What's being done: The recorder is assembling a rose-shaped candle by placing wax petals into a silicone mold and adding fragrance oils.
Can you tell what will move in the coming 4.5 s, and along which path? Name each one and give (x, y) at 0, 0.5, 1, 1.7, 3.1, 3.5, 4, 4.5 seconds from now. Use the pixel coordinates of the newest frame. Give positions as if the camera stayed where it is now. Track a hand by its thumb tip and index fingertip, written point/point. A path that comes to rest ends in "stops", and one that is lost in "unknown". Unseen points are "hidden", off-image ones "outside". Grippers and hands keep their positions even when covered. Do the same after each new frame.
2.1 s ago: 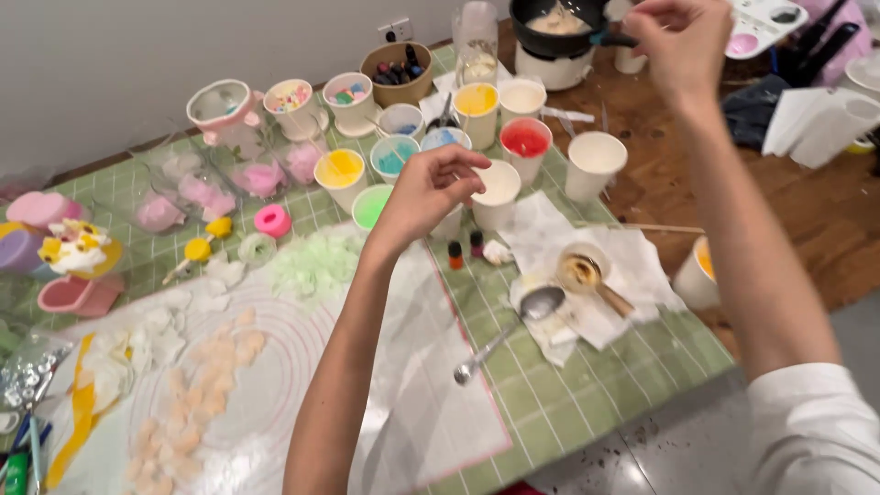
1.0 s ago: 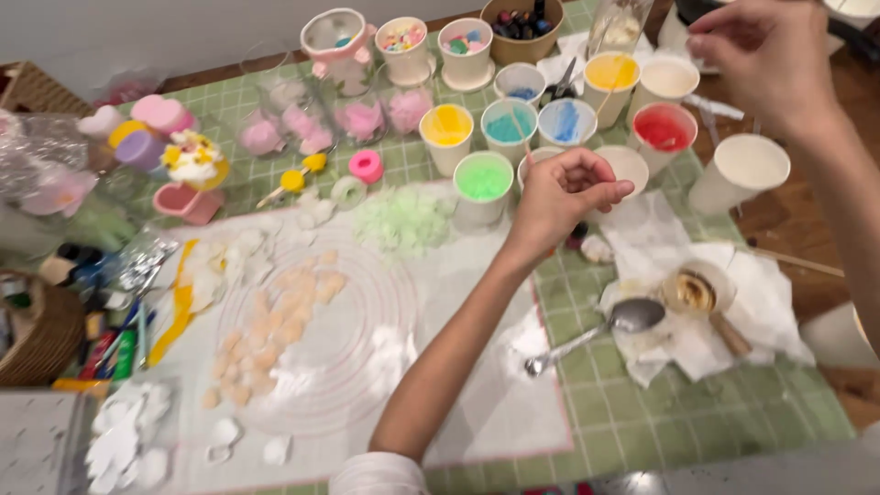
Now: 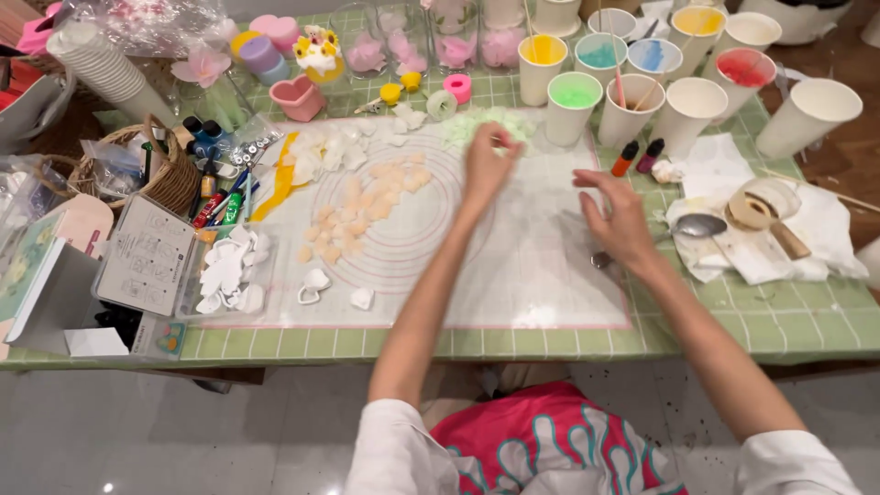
pale green wax rose: (441, 104) (458, 91) (465, 85) (618, 135) (623, 202) (640, 199) (634, 198) (614, 204)
left hand: (521, 144)/(504, 138) (458, 114)/(439, 93) (456, 118)/(447, 102) (536, 164)/(537, 158) (571, 247)/(571, 197) (558, 224)/(557, 197) (551, 209)/(557, 187) (571, 241)/(572, 185)
right hand: (584, 195)/(578, 169) (549, 205)/(563, 169) (547, 208)/(558, 175) (542, 225)/(587, 167) (552, 235)/(585, 187) (557, 232)/(598, 186) (556, 227)/(591, 193) (557, 231)/(600, 183)

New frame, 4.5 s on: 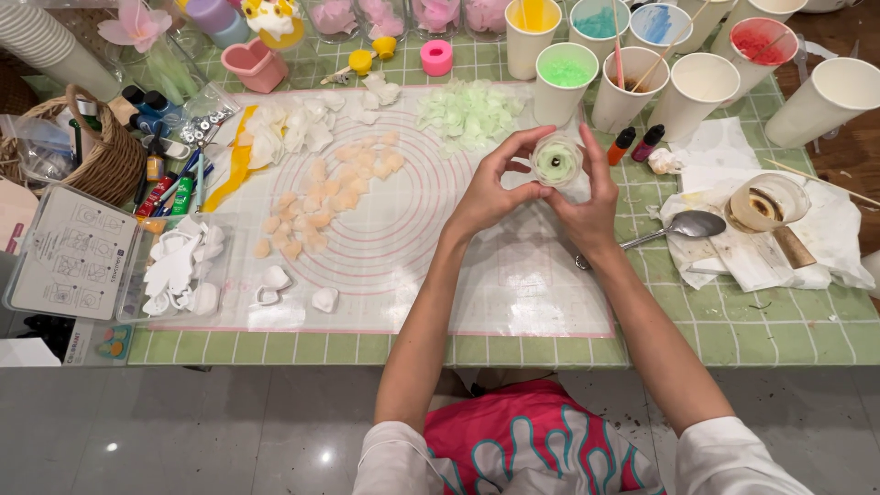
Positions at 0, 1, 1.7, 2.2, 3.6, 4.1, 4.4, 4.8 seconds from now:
pale green wax rose: (557, 161) (571, 167) (573, 168) (575, 168) (593, 160) (587, 161) (576, 156) (565, 157)
left hand: (550, 196)/(552, 130) (568, 205)/(569, 136) (570, 203)/(570, 138) (569, 201)/(571, 138) (577, 207)/(571, 133) (578, 204)/(571, 136) (567, 193)/(562, 134) (559, 191)/(555, 129)
right hand: (536, 184)/(585, 127) (542, 189)/(596, 142) (546, 187)/(598, 147) (545, 184)/(599, 146) (556, 173)/(603, 128) (549, 172)/(594, 141) (542, 176)/(591, 136) (545, 176)/(583, 129)

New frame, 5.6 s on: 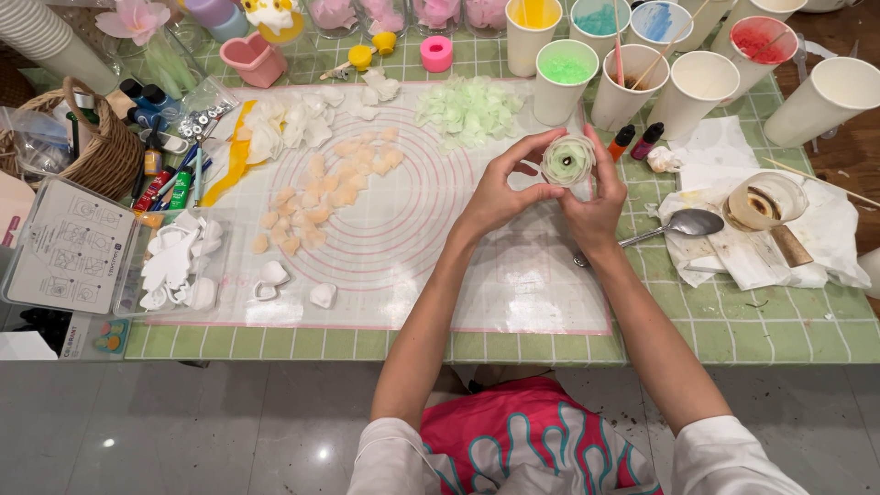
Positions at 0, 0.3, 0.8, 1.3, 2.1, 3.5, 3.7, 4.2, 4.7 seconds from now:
pale green wax rose: (568, 161) (567, 160) (567, 164) (562, 165) (560, 165) (569, 139) (566, 140) (564, 142) (579, 151)
white wax petal: (364, 113) (364, 113) hidden hidden (348, 89) hidden hidden hidden (583, 116)
left hand: (562, 195)/(562, 131) (564, 195)/(561, 132) (407, 102)/(407, 91) (369, 113)/(366, 103) (365, 90)/(354, 92) (734, 181)/(749, 181) (738, 179)/(753, 177) (717, 66)/(717, 63) (564, 93)/(565, 93)
right hand: (547, 179)/(588, 126) (544, 179)/(588, 126) (533, 183)/(570, 140) (527, 183)/(564, 139) (528, 183)/(567, 137) (542, 158)/(578, 120) (540, 159)/(580, 123) (539, 167)/(591, 127) (546, 172)/(597, 113)

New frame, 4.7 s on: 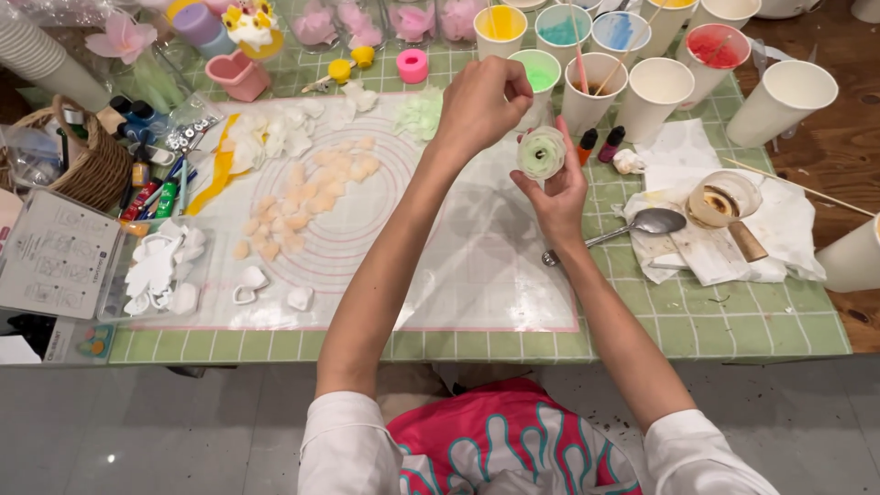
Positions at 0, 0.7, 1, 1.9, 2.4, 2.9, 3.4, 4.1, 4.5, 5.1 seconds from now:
pale green wax rose: (542, 154) (534, 157) (535, 158) (532, 159) (531, 164) (531, 165) (529, 165) (532, 171) stops
white wax petal: (533, 118) (528, 130) (530, 132) (537, 136) (536, 140) (537, 141) (535, 144) stops
left hand: (523, 99)/(524, 99) (521, 120)/(523, 117) (526, 120)/(526, 118) (523, 129)/(525, 126) (526, 133)/(527, 128) (533, 133)/(527, 132) (528, 139)/(525, 135) (524, 142)/(526, 140) stops
right hand: (511, 175)/(557, 118) (508, 177)/(532, 132) (506, 176)/(530, 136) (506, 180)/(523, 140) (503, 182)/(524, 143) (502, 183)/(524, 144) (500, 186)/(520, 143) (503, 186)/(515, 153) stops

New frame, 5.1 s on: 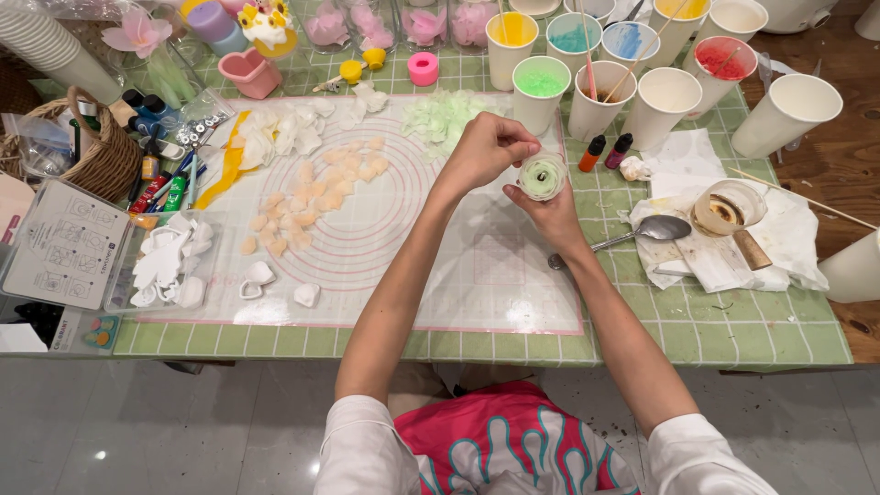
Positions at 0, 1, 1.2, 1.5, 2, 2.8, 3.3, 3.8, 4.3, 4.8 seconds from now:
pale green wax rose: (542, 176) (545, 173) (548, 171) (551, 170) (553, 169) (534, 171) (533, 171) (530, 161) (532, 159) (540, 161)
left hand: (532, 149)/(533, 147) (534, 135)/(537, 131) (533, 146)/(535, 127) (549, 200)/(549, 130) (530, 183)/(530, 122) (351, 106)/(351, 98) (400, 51)/(403, 36) (719, 144)/(715, 134) (710, 188)/(719, 177) (718, 177)/(719, 174)
right hand: (505, 190)/(522, 161) (510, 185)/(541, 158) (515, 182)/(549, 152) (520, 181)/(553, 150) (518, 181)/(546, 151) (503, 193)/(519, 147) (504, 190)/(526, 149) (500, 180)/(536, 147) (502, 174)/(536, 148) (508, 172)/(547, 144)

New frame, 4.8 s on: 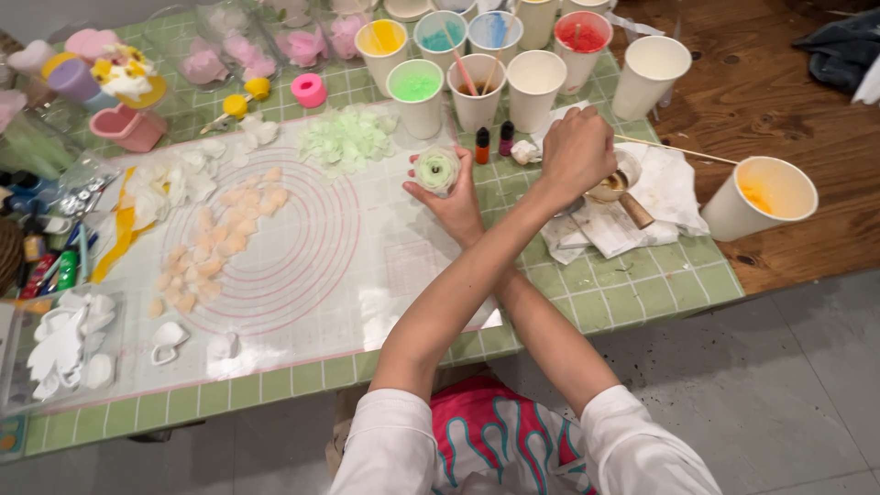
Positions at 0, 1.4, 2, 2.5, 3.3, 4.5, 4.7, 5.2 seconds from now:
left hand: (600, 153)/(601, 150) (429, 146)/(430, 143) (428, 151)/(433, 141) (425, 153)/(432, 148) (424, 150)/(427, 148) (425, 156)/(427, 154) stops
right hand: (408, 186)/(440, 152) (417, 190)/(431, 152) (415, 193)/(431, 153) (413, 197)/(429, 155) (412, 197)/(432, 152) (412, 199)/(428, 159) stops

